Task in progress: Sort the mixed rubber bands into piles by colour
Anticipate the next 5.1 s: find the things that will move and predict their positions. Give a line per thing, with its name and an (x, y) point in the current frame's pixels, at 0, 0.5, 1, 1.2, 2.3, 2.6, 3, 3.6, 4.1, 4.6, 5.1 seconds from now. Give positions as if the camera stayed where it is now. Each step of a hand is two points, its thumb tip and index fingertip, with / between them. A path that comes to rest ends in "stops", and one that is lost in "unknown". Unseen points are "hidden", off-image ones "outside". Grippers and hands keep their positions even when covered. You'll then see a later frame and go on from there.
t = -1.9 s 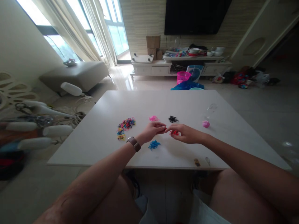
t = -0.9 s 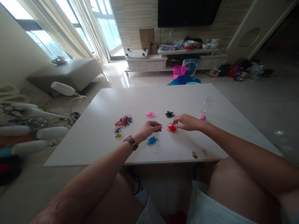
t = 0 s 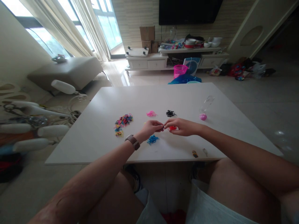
black rubber band: (163, 129) (163, 129) (173, 114) hidden hidden hidden hidden hidden hidden hidden hidden
red rubber band: hidden hidden hidden hidden hidden hidden hidden hidden hidden (143, 122) (157, 125)
left hand: (166, 126)/(164, 127) (165, 126)/(162, 127) (159, 121)/(157, 122) (159, 121)/(157, 120) (154, 135)/(150, 137) (136, 119)/(135, 120) (128, 125)/(127, 124) (128, 121)/(125, 120) (128, 120)/(126, 120) (143, 124)/(142, 123) (157, 127)/(156, 127)
right hand: (172, 131)/(164, 132) (169, 132)/(162, 132) (176, 117)/(172, 116) (176, 117)/(172, 114) (176, 119)/(173, 118) (176, 118)/(173, 118) (176, 118)/(174, 118) (176, 118)/(174, 119) (176, 119)/(174, 119) (170, 126)/(166, 126) (167, 134)/(156, 129)

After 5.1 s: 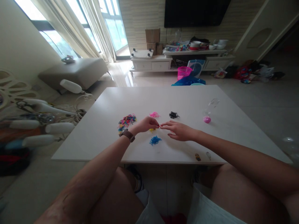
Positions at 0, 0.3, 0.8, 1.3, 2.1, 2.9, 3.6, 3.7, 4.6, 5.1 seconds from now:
red rubber band: (160, 126) (168, 125) (176, 127) hidden hidden hidden hidden hidden hidden hidden
red rubber band: hidden hidden hidden (160, 129) (161, 130) (176, 127) hidden hidden hidden hidden
black rubber band: hidden hidden hidden hidden hidden (160, 127) (161, 127) (161, 128) (176, 116) hidden
left hand: (159, 128)/(159, 128) (159, 128)/(158, 128) (158, 129)/(157, 128) (161, 131)/(159, 129) (162, 131)/(160, 130) (160, 128)/(159, 128) (161, 130)/(161, 130) (161, 129)/(161, 130) (160, 126)/(159, 125) (135, 113)/(135, 112)
right hand: (169, 135)/(159, 130) (173, 129)/(168, 129) (178, 129)/(176, 130) (171, 136)/(162, 131) (170, 138)/(161, 133) (178, 128)/(175, 128) (171, 137)/(161, 132) (170, 137)/(161, 131) (178, 123)/(175, 120) (179, 122)/(177, 120)

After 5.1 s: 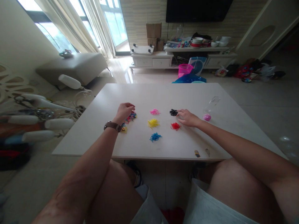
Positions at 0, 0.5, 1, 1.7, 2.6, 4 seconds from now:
left hand: (135, 109)/(136, 109) (128, 117)/(127, 115) (128, 120)/(129, 118) (129, 119)/(128, 118) (128, 119)/(127, 117) (163, 123)/(162, 122)
right hand: (179, 120)/(177, 117) (180, 119)/(178, 118) (180, 119)/(178, 118) (180, 120)/(178, 120) (180, 120)/(178, 119) (171, 128)/(163, 125)

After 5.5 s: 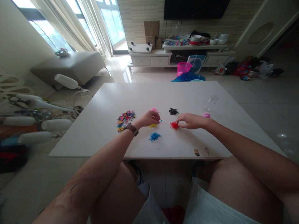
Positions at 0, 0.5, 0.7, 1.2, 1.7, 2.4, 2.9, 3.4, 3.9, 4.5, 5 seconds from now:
blue rubber band: (161, 121) (162, 122) (162, 123) (162, 131) (162, 131) (160, 132) (160, 133) hidden hidden hidden hidden
left hand: (159, 124)/(159, 121) (161, 125)/(160, 122) (162, 125)/(162, 122) (162, 126)/(162, 123) (153, 116)/(152, 114) (147, 107)/(146, 106) (136, 107)/(135, 105) (126, 113)/(126, 110) (130, 120)/(131, 118) (129, 116)/(128, 116) (130, 119)/(131, 118)
right hand: (178, 126)/(176, 127) (173, 127)/(167, 126) (172, 130)/(163, 128) (171, 132)/(164, 130) (171, 129)/(165, 127) (169, 137)/(162, 137) (166, 134)/(159, 133) (167, 128)/(164, 127) (182, 114)/(181, 112) (215, 110)/(204, 108) (211, 110)/(198, 110)

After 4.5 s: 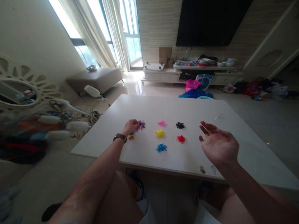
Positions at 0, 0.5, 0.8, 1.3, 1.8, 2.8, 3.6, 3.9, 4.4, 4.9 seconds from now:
left hand: (140, 125)/(139, 126) (140, 128)/(141, 127) (141, 126)/(142, 125) (144, 123)/(141, 121) (141, 123)/(140, 123) (150, 124)/(149, 123) (177, 137)/(177, 136) (176, 137)/(174, 136) (164, 132)/(165, 132) (167, 132)/(166, 132)
right hand: (219, 129)/(209, 126) (215, 129)/(203, 127) (210, 125)/(195, 121) (216, 126)/(205, 125) (217, 128)/(208, 126) (203, 131)/(196, 131) (176, 146)/(172, 137) (176, 146)/(172, 137) (171, 151)/(166, 144) (169, 150)/(164, 143)

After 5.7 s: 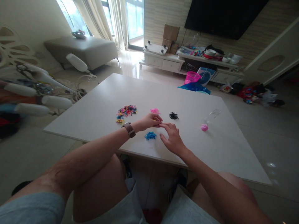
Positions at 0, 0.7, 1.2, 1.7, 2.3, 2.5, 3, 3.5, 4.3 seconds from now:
black rubber band: (160, 124) (159, 125) (162, 123) (176, 115) hidden hidden hidden hidden hidden
left hand: (164, 123)/(162, 122) (153, 113)/(152, 112) (154, 111)/(152, 109) (141, 102)/(140, 100) (129, 106)/(129, 104) (130, 111)/(130, 109) (128, 115)/(128, 113) (131, 112)/(132, 113) (133, 109)/(134, 110)
right hand: (161, 134)/(158, 127) (163, 133)/(160, 127) (165, 132)/(162, 125) (175, 120)/(175, 115) (175, 117)/(175, 114) (175, 118)/(174, 114) (172, 112)/(171, 108) (160, 107)/(157, 106) (159, 111)/(156, 109)

